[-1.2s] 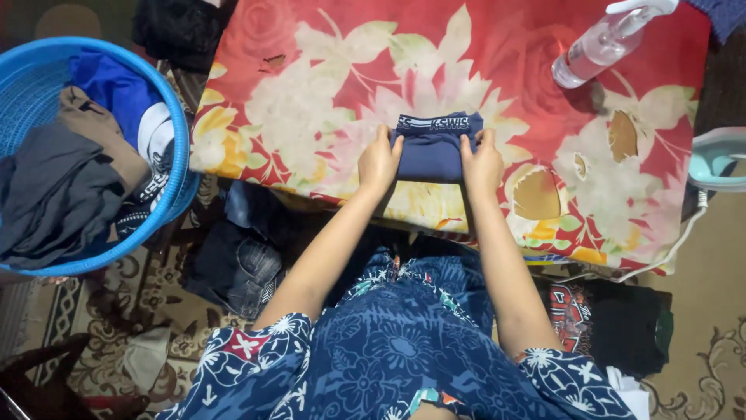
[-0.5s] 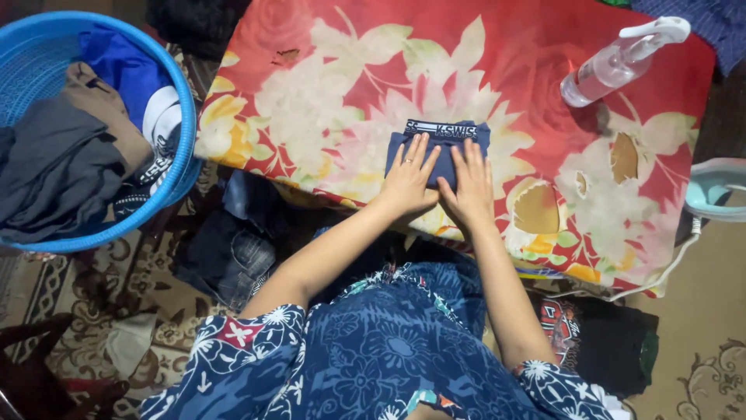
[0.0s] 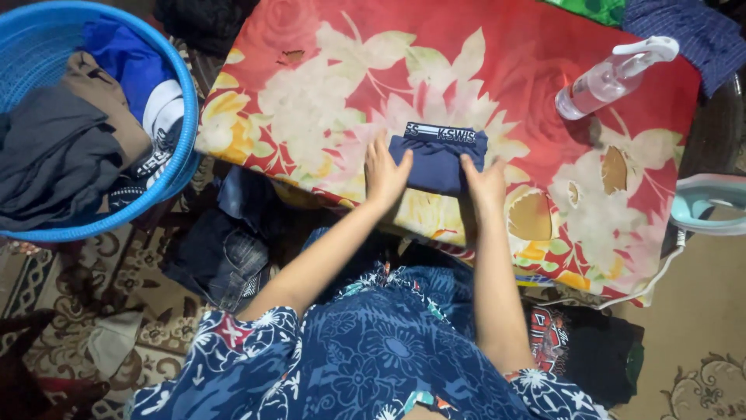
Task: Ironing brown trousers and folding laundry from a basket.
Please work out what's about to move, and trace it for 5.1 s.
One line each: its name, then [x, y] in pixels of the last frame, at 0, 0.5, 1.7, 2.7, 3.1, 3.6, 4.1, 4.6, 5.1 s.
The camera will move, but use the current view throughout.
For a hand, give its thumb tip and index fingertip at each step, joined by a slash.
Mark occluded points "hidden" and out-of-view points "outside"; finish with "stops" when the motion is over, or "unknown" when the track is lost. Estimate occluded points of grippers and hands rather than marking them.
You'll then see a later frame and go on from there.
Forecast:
navy boxer briefs with lettered waistband: [439, 160] [468, 122] [431, 149] [431, 143] [426, 145] [425, 142] [424, 143] [341, 134] [287, 140]
left hand: [409, 153]/[380, 129] [444, 154]/[429, 113] [422, 137]/[405, 126] [426, 142]/[412, 134] [405, 120]/[394, 120] [403, 157]/[396, 147] [418, 166]/[412, 179] [348, 141]/[348, 157] [295, 142]/[296, 138]
right hand: [464, 156]/[500, 156] [468, 162]/[482, 133] [452, 133]/[465, 137] [451, 132]/[464, 136] [454, 132]/[463, 136] [454, 128]/[463, 134] [456, 131]/[464, 136] [378, 127]/[391, 115] [202, 55]/[194, 14]

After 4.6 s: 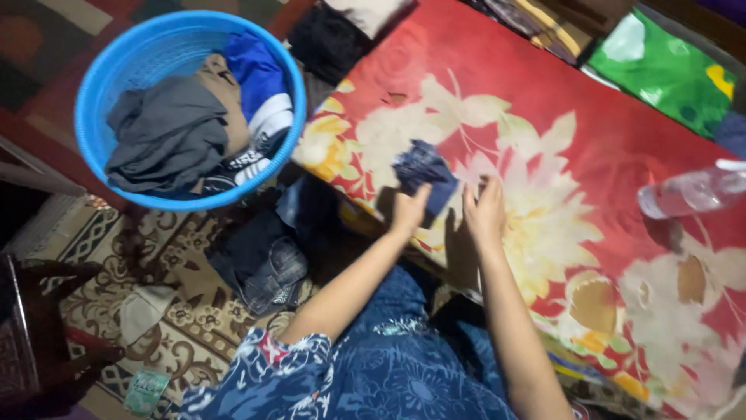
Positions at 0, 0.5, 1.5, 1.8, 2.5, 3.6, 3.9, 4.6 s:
navy boxer briefs with lettered waistband: [424, 177] [369, 167] [375, 169] [372, 170] hidden hidden hidden hidden
small black garment: [326, 44] [326, 44] [332, 29] [364, 41] [367, 149] [333, 55] stops
left hand: [429, 186]/[423, 200] [377, 171]/[378, 167] [374, 175]/[375, 169] [371, 171]/[371, 165] [365, 180]/[374, 176] [324, 61]/[333, 63] [336, 54]/[325, 79] [290, 102]/[270, 93]
right hand: [468, 184]/[483, 176] [325, 74]/[332, 39] [347, 18]/[353, 17] [389, 34]/[387, 36] [378, 184]/[375, 150] [417, 202]/[418, 185] stops

